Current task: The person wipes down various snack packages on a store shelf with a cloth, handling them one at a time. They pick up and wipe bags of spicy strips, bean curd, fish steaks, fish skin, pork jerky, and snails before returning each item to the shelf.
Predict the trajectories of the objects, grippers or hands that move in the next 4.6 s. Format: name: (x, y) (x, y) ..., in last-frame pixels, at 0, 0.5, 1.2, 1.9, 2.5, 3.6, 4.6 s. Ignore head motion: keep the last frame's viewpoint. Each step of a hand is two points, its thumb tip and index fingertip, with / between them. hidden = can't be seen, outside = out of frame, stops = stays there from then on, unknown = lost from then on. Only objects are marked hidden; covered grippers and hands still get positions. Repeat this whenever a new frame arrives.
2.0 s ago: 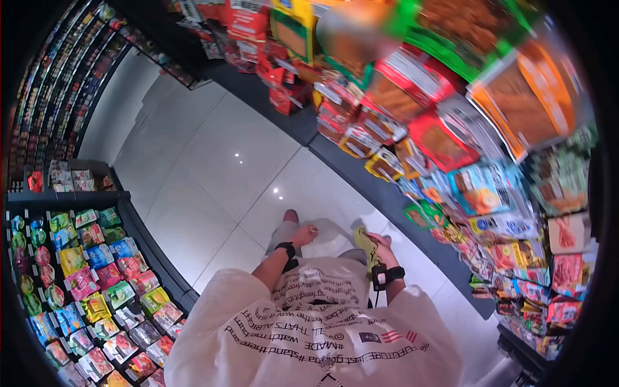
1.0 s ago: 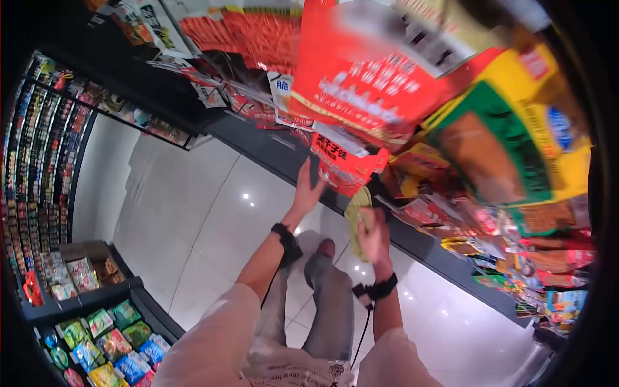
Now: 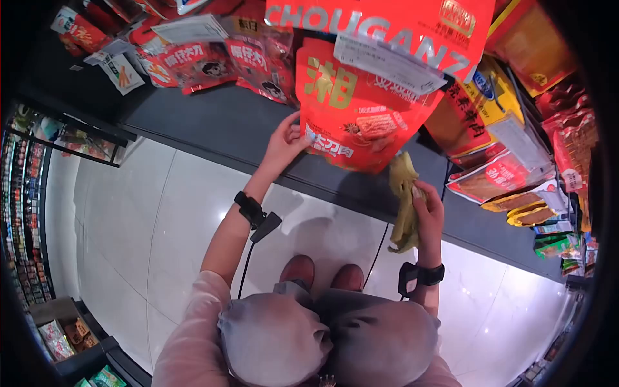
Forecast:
olive green cloth: (404, 201) (388, 209) (369, 220) (431, 157) (398, 168) (490, 241) (486, 246)
large red spicy snack bag with gold character: (360, 114) (360, 113) (360, 144) (359, 130) (348, 109) (382, 126) (382, 126)
left hand: (310, 137)/(300, 113) (329, 149)/(330, 134) (340, 206)/(340, 196) (324, 171)/(327, 163) (317, 149)/(311, 139) (473, 187)/(471, 161) (476, 207)/(472, 192)
right hand: (415, 195)/(414, 183) (400, 206)/(399, 194) (369, 244)/(370, 239) (427, 165)/(435, 151) (397, 186)/(398, 174) (494, 250)/(496, 241) (492, 252)/(493, 245)

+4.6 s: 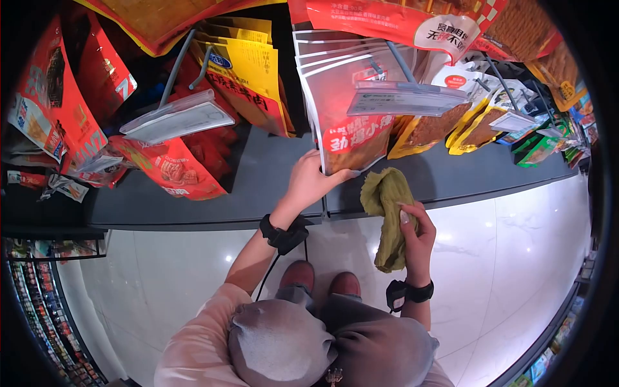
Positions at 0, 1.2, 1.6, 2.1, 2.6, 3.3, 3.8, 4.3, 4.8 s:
olive green cloth: (389, 215) hidden (386, 264) (395, 217) (394, 206) (456, 213) (485, 182) (488, 198) (495, 193)
clear and red spicy strips bag: (353, 121) (396, 218) (357, 180) (355, 123) (350, 118) (368, 108) stops
white and yellow bean curd strips bag with red oval logo: (433, 121) (433, 121) (433, 121) (433, 121) (433, 121) (433, 121) (433, 121) (432, 113) (454, 142)
left hand: (349, 174)/(340, 159) (336, 245)/(343, 241) (304, 208)/(301, 215) (315, 169)/(314, 171) (313, 158)/(309, 166) (407, 164)/(399, 130) (427, 155)/(414, 131) (441, 150)/(429, 134) (447, 166)/(443, 168)
right hand: (403, 218)/(400, 209) (426, 209)/(430, 187) (378, 239)/(377, 222) (397, 187)/(392, 172) (400, 191)/(395, 171) (470, 216)/(463, 205) (497, 172)/(488, 162) (502, 194)/(495, 182) (506, 205)/(504, 186)

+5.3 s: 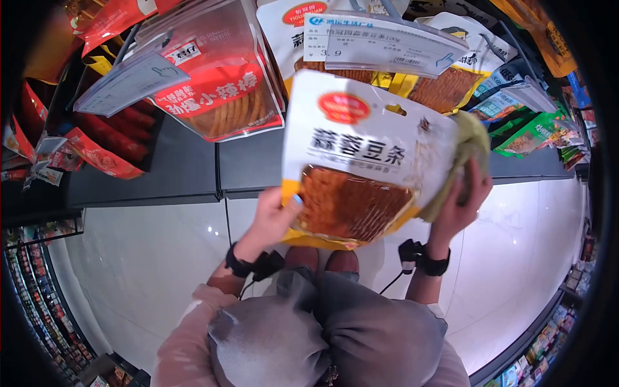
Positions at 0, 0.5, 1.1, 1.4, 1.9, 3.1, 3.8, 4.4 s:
olive green cloth: (464, 155) (371, 254) (427, 178) (424, 175) (424, 182) (488, 188) (447, 170) (459, 190)
white and yellow bean curd strips bag with red oval logo: (363, 163) (347, 152) (339, 90) (325, 81) (335, 79) (329, 59) stops
white and yellow snack bag with cartoon girl: (455, 73) (455, 73) (455, 73) (455, 73) (455, 73) (434, 80) (458, 102) (477, 140)
left hand: (301, 195)/(306, 195) (280, 151)/(289, 158) (264, 132)/(271, 128) (273, 119)/(278, 115) (281, 112)/(285, 114) (416, 133)/(414, 114) (426, 172)/(421, 177) (414, 194)/(411, 188)
right hand: (456, 178)/(471, 159) (354, 224)/(346, 200) (438, 164)/(432, 143) (430, 172)/(431, 148) (428, 180)/(431, 155) (492, 184)/(491, 169) (442, 199)/(451, 178) (466, 192)/(460, 181)

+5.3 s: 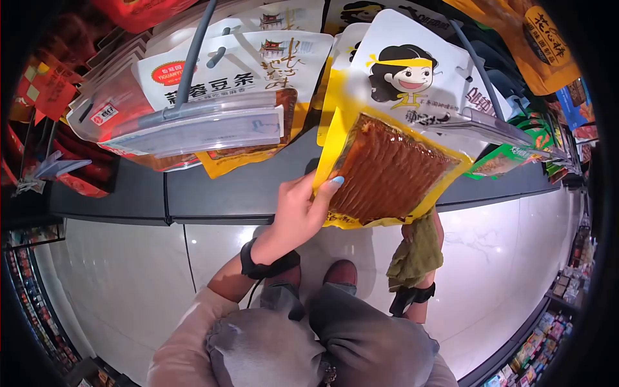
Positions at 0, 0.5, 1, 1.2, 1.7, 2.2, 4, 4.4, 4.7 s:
olive green cloth: (416, 253) (434, 251) (435, 260) (430, 273) (430, 262) (437, 268) (516, 259) (533, 184) (466, 258)
white and yellow snack bag with cartoon girl: (401, 126) (392, 138) (397, 137) (406, 168) (387, 132) (376, 108) (363, 88) stops
light blue fish steak bag: (499, 106) (499, 106) (499, 106) (499, 106) (499, 106) (499, 106) (518, 189) (509, 214) (479, 172)
left hand: (335, 181)/(333, 179) (327, 192)/(326, 187) (319, 197)/(323, 190) (313, 215)/(323, 209) (326, 173)/(329, 164) (318, 151)/(309, 138) (485, 226)/(484, 217) (468, 230)/(468, 225) (449, 189)/(443, 182)
right hand: (416, 220)/(417, 198) (440, 243)/(447, 222) (441, 254)/(448, 233) (440, 256)/(446, 236) (439, 254)/(446, 233) (444, 262)/(450, 240) (516, 257)/(519, 247) (501, 217)/(509, 204) (458, 240)/(453, 223)

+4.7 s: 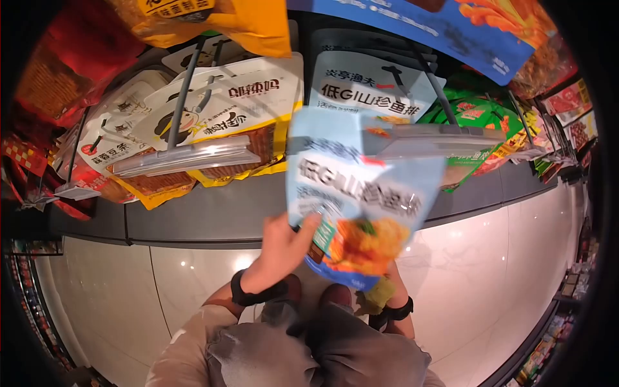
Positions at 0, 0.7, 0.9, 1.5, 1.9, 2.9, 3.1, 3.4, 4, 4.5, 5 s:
olive green cloth: (375, 295) (386, 277) (388, 277) (417, 252) (459, 256) (485, 254) (490, 263) (491, 266) (520, 238) (449, 305) (453, 258)
light blue fish steak bag: (360, 193) (382, 149) (378, 152) (354, 121) (362, 115) stops
green fish skin bag: (474, 131) (474, 131) (474, 131) (474, 131) (474, 131) (474, 153) (480, 166) (509, 208) (505, 272) (500, 232) (471, 177)
left hand: (319, 218)/(319, 210) (340, 171)/(337, 165) (339, 176)/(335, 171) (321, 155)/(308, 146) (406, 187)/(404, 163) (427, 193)/(424, 173) (436, 203)/(435, 183) (450, 245)/(444, 237) (432, 301)/(431, 286) (428, 256)/(419, 252) (410, 213)/(402, 210)
right hand: (363, 274)/(357, 253) (376, 253)/(374, 235) (380, 254)/(381, 232) (418, 254)/(421, 235) (463, 258)/(466, 240) (489, 253)/(494, 236) (493, 262)/(499, 248) (494, 267)/(503, 253) (491, 263)/(498, 250) (443, 280)/(445, 262) (457, 253)/(455, 242)

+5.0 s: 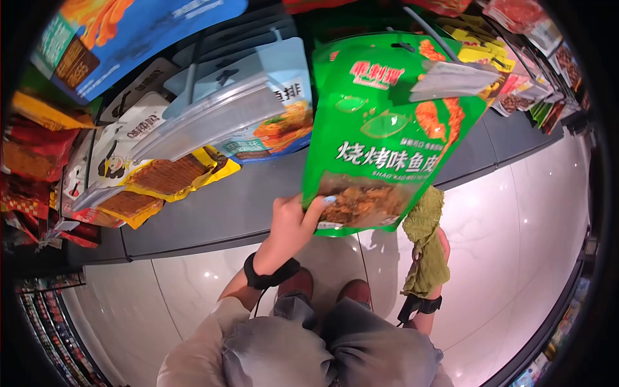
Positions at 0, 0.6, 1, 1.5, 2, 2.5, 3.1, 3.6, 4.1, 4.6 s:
olive green cloth: (425, 242) (422, 240) (442, 244) (484, 278) (488, 207) (503, 180) (502, 193) (501, 189) (541, 197) (546, 154)
green fish skin bag: (385, 140) (379, 116) (379, 113) (379, 98) stops
yellow pork jerky bag with cartoon cat: (484, 68) (484, 68) (484, 68) (484, 68) (484, 68) (484, 68) (491, 87) (475, 91) (524, 132) (525, 158)
left hand: (328, 199)/(322, 196) (331, 172)/(333, 169) (337, 170)/(332, 164) (386, 212)/(391, 196) (433, 209)/(436, 174) (451, 135)/(434, 95) (453, 133)/(441, 106) (458, 128)/(451, 124) (482, 169)/(480, 178) (483, 187)/(478, 193)
right hand: (428, 235)/(426, 221) (425, 233)/(421, 221) (444, 240)/(443, 226) (494, 279)/(493, 260) (496, 206)/(489, 195) (508, 178)/(498, 167) (507, 192)/(500, 182) (506, 188)/(499, 178) (535, 201)/(530, 187) (538, 169)/(541, 155)

